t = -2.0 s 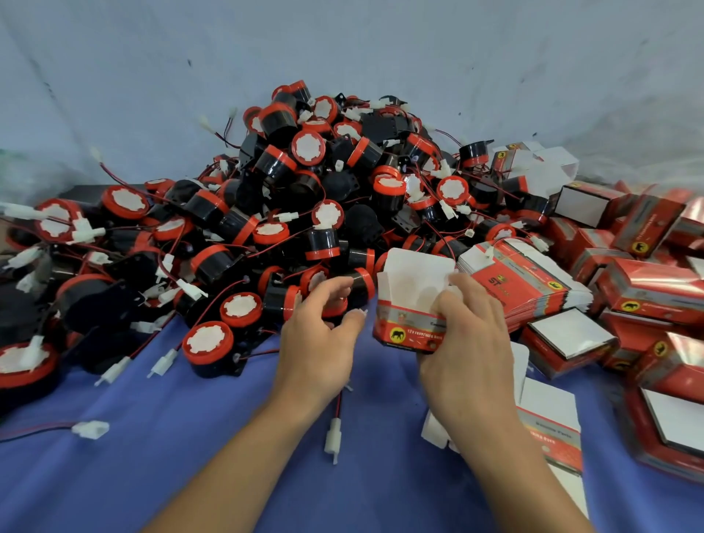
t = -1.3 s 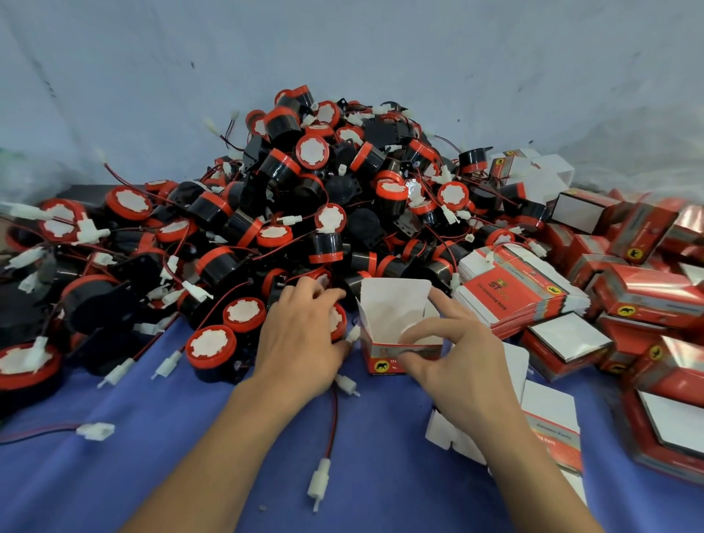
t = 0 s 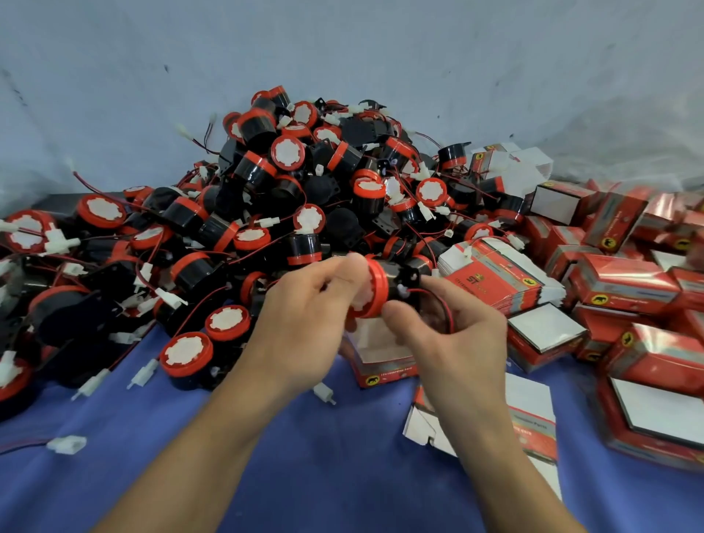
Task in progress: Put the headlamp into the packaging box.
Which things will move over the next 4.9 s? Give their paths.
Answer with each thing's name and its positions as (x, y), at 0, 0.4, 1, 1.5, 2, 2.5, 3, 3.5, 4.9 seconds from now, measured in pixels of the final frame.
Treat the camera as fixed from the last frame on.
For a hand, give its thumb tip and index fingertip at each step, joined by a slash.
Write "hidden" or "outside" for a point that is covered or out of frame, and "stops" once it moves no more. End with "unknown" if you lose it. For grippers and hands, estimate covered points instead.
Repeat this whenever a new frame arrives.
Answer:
red packaging box: (381, 357) (381, 357) (373, 334) (382, 326) (367, 326) (374, 340) (372, 345) (363, 344) (363, 349)
red and black headlamp: (380, 287) (376, 308) (400, 309) (374, 329) (365, 342) (366, 343) (368, 351) (355, 351) (355, 351)
left hand: (359, 251)/(379, 294) (373, 287)/(376, 285) (384, 334)/(379, 288) (367, 341)/(366, 291) (367, 326)/(358, 287) (377, 342)/(366, 303) (377, 335)/(369, 311) (362, 335)/(363, 311) (360, 334)/(358, 312)
right hand: (385, 308)/(389, 284) (380, 335)/(386, 273) (396, 326)/(400, 273) (392, 364)/(361, 308) (386, 362)/(337, 312) (406, 327)/(410, 307) (392, 332)/(394, 300) (415, 307)/(401, 319) (407, 369)/(378, 358)

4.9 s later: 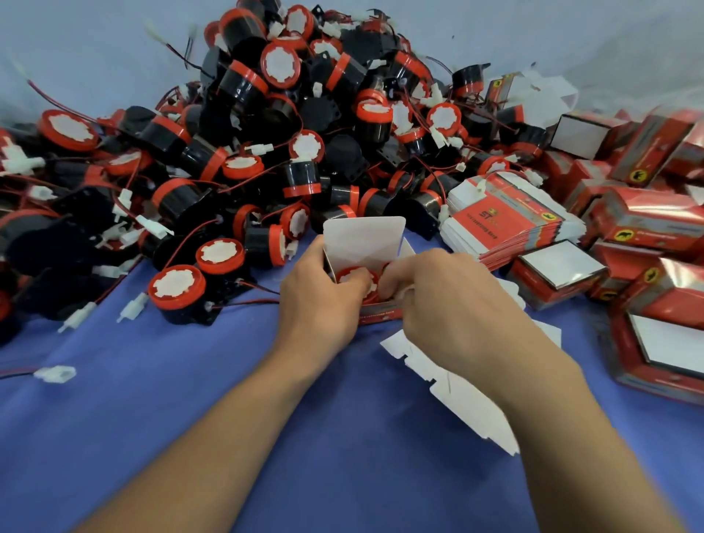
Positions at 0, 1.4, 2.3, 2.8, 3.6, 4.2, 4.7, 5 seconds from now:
left hand: (364, 268)/(363, 243) (366, 269)/(363, 240) (374, 264)/(367, 249) (371, 270)/(370, 246) (371, 268)/(372, 246) (374, 270)/(377, 239) (368, 266)/(386, 231) (348, 254)/(379, 238)
right hand: (414, 303)/(383, 293) (401, 275)/(397, 259) (402, 254)/(403, 263) (410, 269)/(418, 283) (402, 274)/(412, 211) (383, 270)/(412, 288) (396, 278)/(382, 252) (398, 273)/(384, 258)

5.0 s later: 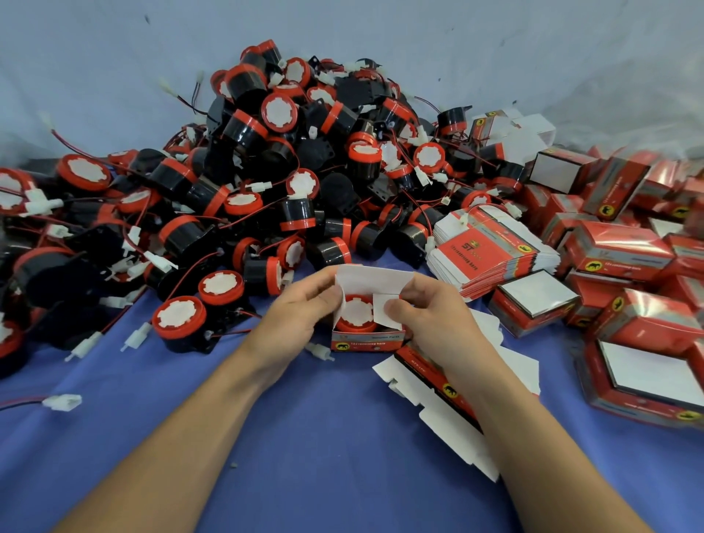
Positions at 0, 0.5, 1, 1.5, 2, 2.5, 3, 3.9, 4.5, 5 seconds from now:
left hand: (338, 285)/(367, 271) (352, 310)/(374, 294) (358, 345)/(377, 306) (363, 318)/(381, 299) (343, 300)/(374, 301) (351, 311)/(371, 302) (347, 324)/(371, 313) (354, 330)/(373, 319) (364, 336)/(369, 297) (373, 325)/(359, 281)
right hand: (386, 302)/(372, 288) (379, 305)/(372, 290) (376, 348)/(375, 306) (384, 324)/(373, 302) (384, 331)/(377, 305) (387, 328)/(378, 305) (386, 331)/(378, 305) (393, 308)/(380, 299) (386, 335)/(385, 301) (376, 340)/(376, 295)

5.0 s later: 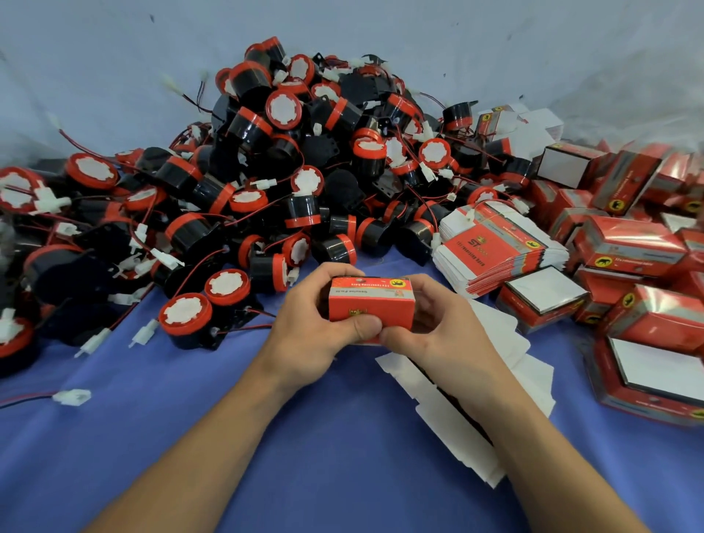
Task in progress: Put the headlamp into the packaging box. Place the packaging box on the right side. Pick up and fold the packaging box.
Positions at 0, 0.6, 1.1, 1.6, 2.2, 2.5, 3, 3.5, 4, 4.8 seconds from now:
red packaging box: (372, 303) (643, 154) (642, 193) stops
red packaging box: (468, 385) (468, 385) (466, 378) (420, 266) (359, 273) (367, 271) (340, 282) (350, 277) (346, 285) (357, 293)
left hand: (379, 322)/(365, 277) (459, 291)/(461, 278) (448, 344)/(431, 318) (372, 240)/(385, 238) (368, 286)/(361, 244) (380, 278)/(396, 286) (334, 260)/(347, 286) (344, 265)/(365, 264) (347, 266)/(369, 266) (339, 273)/(365, 260)
right hand: (382, 337)/(381, 291) (635, 187)/(582, 201) (475, 342)/(461, 306) (458, 291)/(448, 271) (409, 276)/(392, 257) (398, 263)/(383, 265) (336, 325)/(375, 224) (355, 298)/(371, 295) (347, 322)/(353, 302) (367, 291)/(374, 313)

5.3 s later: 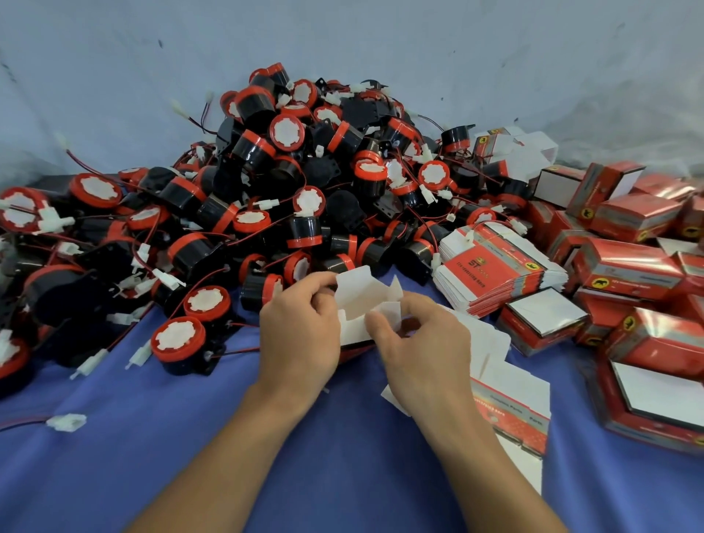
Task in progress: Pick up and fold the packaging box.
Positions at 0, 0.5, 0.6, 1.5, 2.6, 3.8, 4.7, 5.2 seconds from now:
red packaging box: (363, 313) (358, 313) (365, 317) (347, 316) (359, 321) (371, 343) (365, 338) (361, 341)
left hand: (316, 289)/(340, 277) (317, 295)/(339, 294) (322, 296)/(347, 289) (348, 315)/(344, 260) (344, 335)/(368, 291) (360, 333)/(382, 323) (353, 327)/(379, 304) (350, 318)/(373, 302)
right hand: (372, 311)/(378, 316) (384, 316)/(391, 259) (368, 339)/(361, 287) (372, 341)/(356, 287) (377, 326)/(363, 305) (401, 326)/(380, 313) (374, 324)/(374, 310) (375, 312)/(369, 310)

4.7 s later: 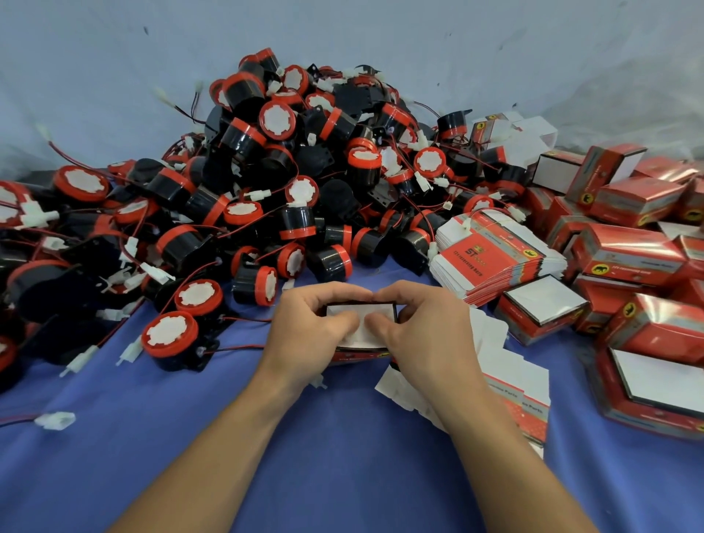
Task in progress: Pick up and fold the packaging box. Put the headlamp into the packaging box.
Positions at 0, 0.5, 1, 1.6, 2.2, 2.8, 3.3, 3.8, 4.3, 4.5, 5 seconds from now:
red packaging box: (361, 330) (357, 333) (356, 318) (343, 319) (330, 314) (317, 312) (293, 306) (306, 312) (321, 313) stops
red and black headlamp: (330, 264) (330, 264) (330, 264) (330, 264) (330, 264) (330, 264) (328, 262) (395, 242) (479, 234) (401, 314) (387, 330)
left hand: (348, 319)/(374, 296) (345, 310)/(368, 293) (327, 291)/(357, 281) (331, 292)/(334, 253) (310, 269)/(312, 244) (297, 269)/(313, 257) (267, 273)/(280, 270) (288, 277)/(300, 257) (298, 276)/(316, 272) (300, 278)/(316, 278) (301, 277)/(318, 280)
right hand: (370, 315)/(369, 301) (370, 303)/(364, 301) (378, 291)/(356, 294) (367, 356)/(343, 318) (340, 350)/(332, 343) (390, 307)/(381, 271) (318, 286)/(324, 241) (399, 261)/(413, 217) (484, 247)/(503, 205) (393, 328)/(382, 287) (386, 357)/(373, 313)

